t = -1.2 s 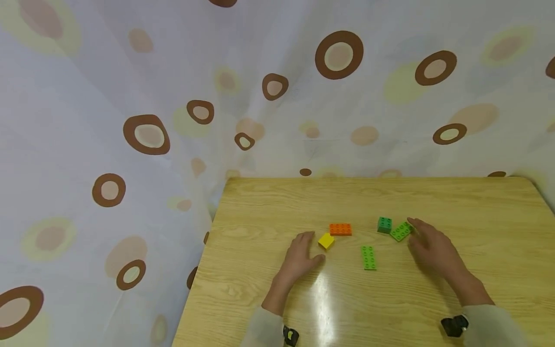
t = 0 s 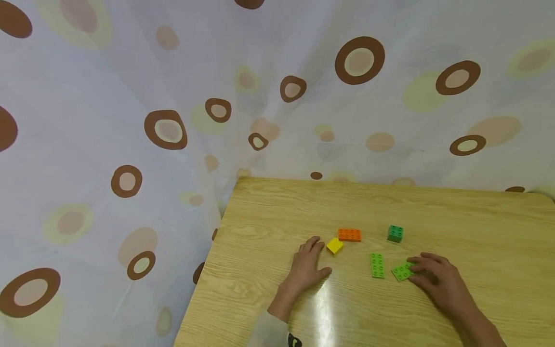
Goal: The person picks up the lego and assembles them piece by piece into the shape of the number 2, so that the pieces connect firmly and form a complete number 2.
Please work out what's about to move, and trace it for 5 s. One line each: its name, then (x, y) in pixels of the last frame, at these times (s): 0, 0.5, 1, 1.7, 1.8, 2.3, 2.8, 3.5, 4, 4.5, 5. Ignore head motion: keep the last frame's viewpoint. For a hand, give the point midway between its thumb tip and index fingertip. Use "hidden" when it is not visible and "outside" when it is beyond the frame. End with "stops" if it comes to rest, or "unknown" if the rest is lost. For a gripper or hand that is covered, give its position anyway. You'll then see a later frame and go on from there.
light green flat lego plate: (403, 272) (383, 276) (365, 258) (366, 254) (366, 254) (366, 254) (367, 254) (365, 254) (368, 258) stops
light green flat lego plate: (377, 266) (375, 263) (366, 247) (366, 240) stops
yellow square lego brick: (335, 246) (335, 246) (335, 246) (330, 246) (329, 248) (327, 248) (320, 242) (346, 231) (358, 246) (360, 251) (358, 251)
left hand: (331, 252) (332, 252) (335, 249) (339, 243) (339, 244) (334, 243) (324, 236) (350, 230) (363, 244) (363, 249) (362, 249)
right hand: (409, 270) (390, 276) (372, 260) (369, 252) stops

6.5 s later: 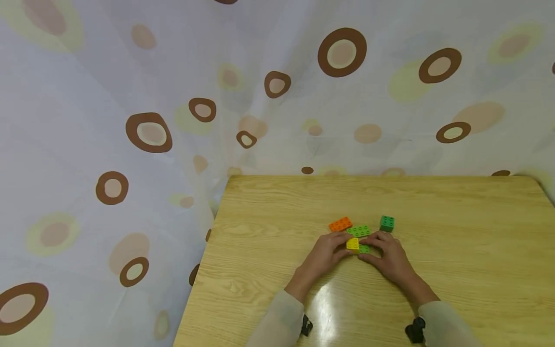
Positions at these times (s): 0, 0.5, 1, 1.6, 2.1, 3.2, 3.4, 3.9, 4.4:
light green flat lego plate: (362, 249) (363, 249) (362, 250) (362, 250) (348, 255) (342, 256) stops
yellow square lego brick: (353, 244) (352, 245) (352, 247) (351, 246) (337, 250) (332, 252) stops
orange rectangular lego brick: (340, 225) (340, 225) (340, 225) (340, 225) (340, 225) (337, 226) (337, 227) (336, 226) (335, 238)
left hand: (357, 242) (357, 243) (355, 244) (355, 244) (342, 249) (335, 249) stops
right hand: (362, 246) (362, 247) (361, 247) (361, 247) (359, 234) (341, 222) (340, 222) (339, 223) (338, 234)

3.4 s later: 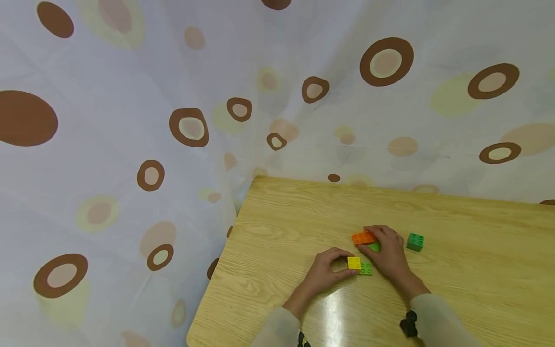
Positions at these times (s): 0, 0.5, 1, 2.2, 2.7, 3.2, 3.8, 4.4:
orange rectangular lego brick: (363, 238) (363, 237) (363, 250) (360, 261) stops
right hand: (364, 234) (364, 234) (363, 245) (359, 258) stops

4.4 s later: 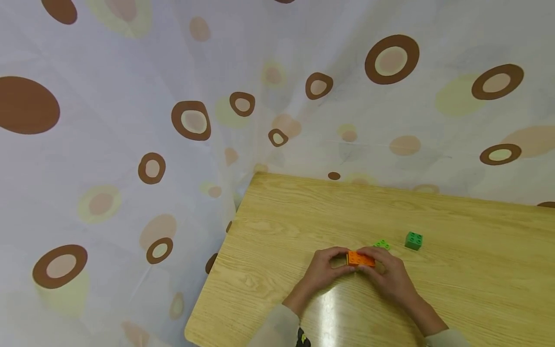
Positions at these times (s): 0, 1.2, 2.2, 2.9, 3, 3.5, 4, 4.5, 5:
right hand: (362, 256) (359, 257) (359, 256) (358, 256) (358, 256) (359, 257) (358, 257) (360, 256) (417, 227)

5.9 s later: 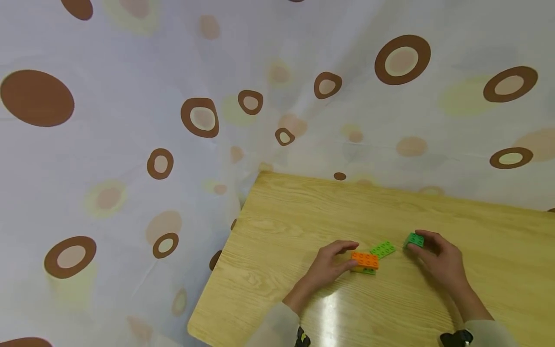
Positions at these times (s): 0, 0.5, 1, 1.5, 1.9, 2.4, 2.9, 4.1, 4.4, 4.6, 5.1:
light green flat lego plate: (382, 250) (382, 250) (382, 250) (382, 250) (382, 250) (382, 250) (382, 250) (382, 249) (379, 239) (373, 238) (376, 243)
orange rectangular lego brick: (364, 260) (363, 261) (360, 258) (360, 259) (361, 259) (360, 259) (357, 263) (352, 268) (352, 267) (355, 265) (363, 255)
dark green square lego brick: (415, 241) (377, 253) (374, 255) (374, 256) (374, 257) (374, 257) (370, 262) (365, 267) (365, 266) (369, 264) (377, 258)
left hand: (360, 250) (366, 256) (366, 255) (366, 256) (367, 257) (367, 256) (363, 262) (358, 265) (358, 265) (361, 263) (369, 251)
right hand: (412, 236) (377, 249) (373, 252) (373, 254) (373, 255) (374, 254) (394, 246) (378, 244) (378, 239) (373, 239) (376, 243)

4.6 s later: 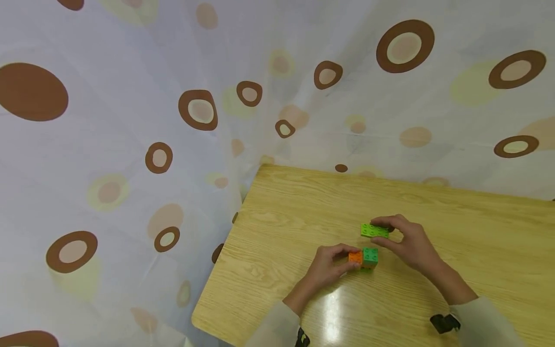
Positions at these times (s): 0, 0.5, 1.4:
light green flat lego plate: (366, 268) (373, 258) (374, 258)
orange rectangular lego brick: (356, 257) (364, 247) (364, 246)
left hand: (362, 255) (370, 244) (371, 242)

